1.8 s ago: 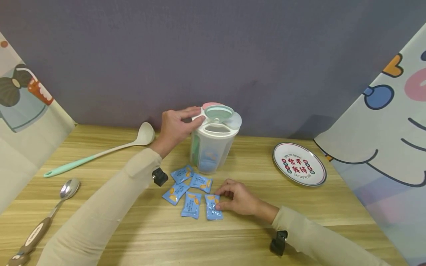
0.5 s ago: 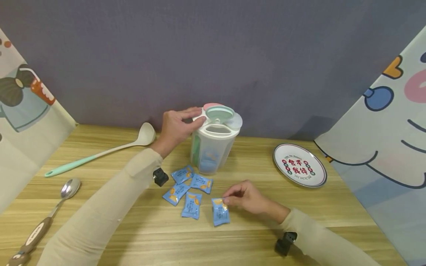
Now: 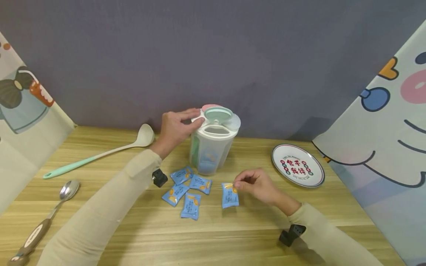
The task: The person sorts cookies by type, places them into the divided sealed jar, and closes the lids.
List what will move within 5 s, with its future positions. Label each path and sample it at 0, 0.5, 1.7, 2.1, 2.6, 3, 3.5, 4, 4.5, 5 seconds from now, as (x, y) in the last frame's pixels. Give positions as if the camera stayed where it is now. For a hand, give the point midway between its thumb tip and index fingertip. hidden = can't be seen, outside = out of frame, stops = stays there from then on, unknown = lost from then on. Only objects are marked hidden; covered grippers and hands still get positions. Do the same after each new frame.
blue cookie packet: (230, 195) (238, 159) (228, 117) (221, 125) hidden hidden hidden hidden hidden hidden
right hand: (237, 187) (249, 154) (243, 115) (234, 124) (233, 127) (234, 128) (227, 147) (219, 170) (217, 178) (216, 182)

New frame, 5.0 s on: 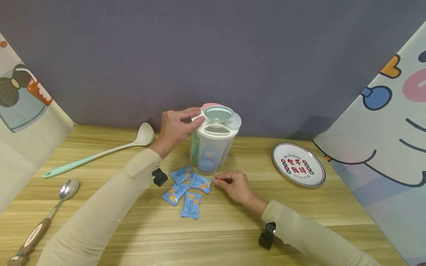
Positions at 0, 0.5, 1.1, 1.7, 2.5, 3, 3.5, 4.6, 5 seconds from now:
blue cookie packet: (201, 183) (201, 183) (201, 183) (206, 185) (215, 182) (219, 173) (223, 157) (225, 119) (223, 126)
right hand: (216, 181) (213, 183) (212, 185) (216, 182) (224, 177) (231, 167) (236, 150) (240, 111) (234, 117)

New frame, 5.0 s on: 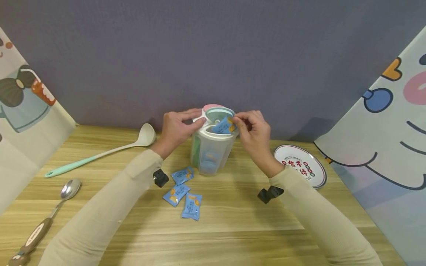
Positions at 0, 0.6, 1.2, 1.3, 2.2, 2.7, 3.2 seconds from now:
right hand: (235, 118) (236, 117) (218, 146) (215, 152) (202, 191) (200, 200) unknown

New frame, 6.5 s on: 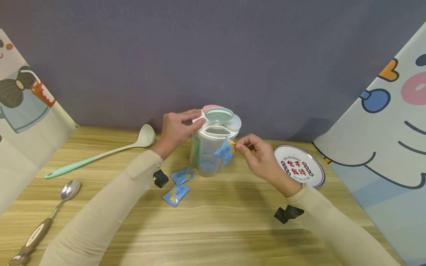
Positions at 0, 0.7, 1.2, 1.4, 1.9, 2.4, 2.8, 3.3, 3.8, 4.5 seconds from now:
blue cookie packet: (226, 151) (227, 119) (222, 125) (221, 125) (220, 128) hidden hidden hidden hidden hidden
right hand: (240, 148) (242, 119) (237, 122) (234, 123) (231, 126) (232, 131) (223, 145) (205, 175) (198, 187) unknown

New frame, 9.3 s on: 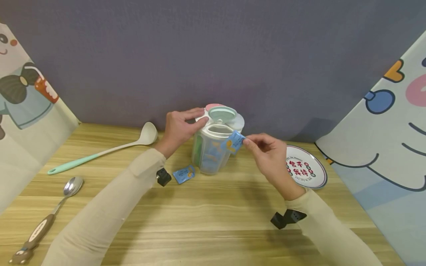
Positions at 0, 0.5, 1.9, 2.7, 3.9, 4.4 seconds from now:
blue cookie packet: (234, 143) (232, 121) hidden hidden hidden hidden
right hand: (247, 141) (248, 120) (237, 127) (222, 147) (198, 177) (195, 179)

